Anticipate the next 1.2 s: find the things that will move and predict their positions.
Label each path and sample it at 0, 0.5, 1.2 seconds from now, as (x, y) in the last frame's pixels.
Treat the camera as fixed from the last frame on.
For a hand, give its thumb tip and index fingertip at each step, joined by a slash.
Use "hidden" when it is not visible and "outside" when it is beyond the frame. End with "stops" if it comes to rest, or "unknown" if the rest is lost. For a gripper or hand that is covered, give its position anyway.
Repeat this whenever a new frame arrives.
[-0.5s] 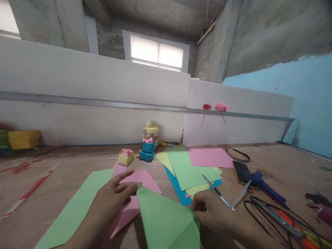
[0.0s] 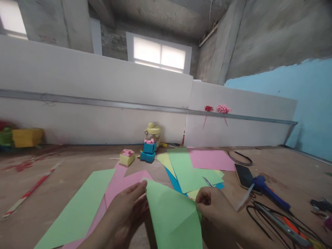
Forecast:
green square paper sheet: (173, 216) (164, 219) (174, 242)
left hand: (148, 181)/(148, 182) (148, 181)/(149, 186) (174, 202)/(167, 214)
right hand: (201, 208)/(196, 209) (198, 228)/(194, 224) (167, 195)/(176, 202)

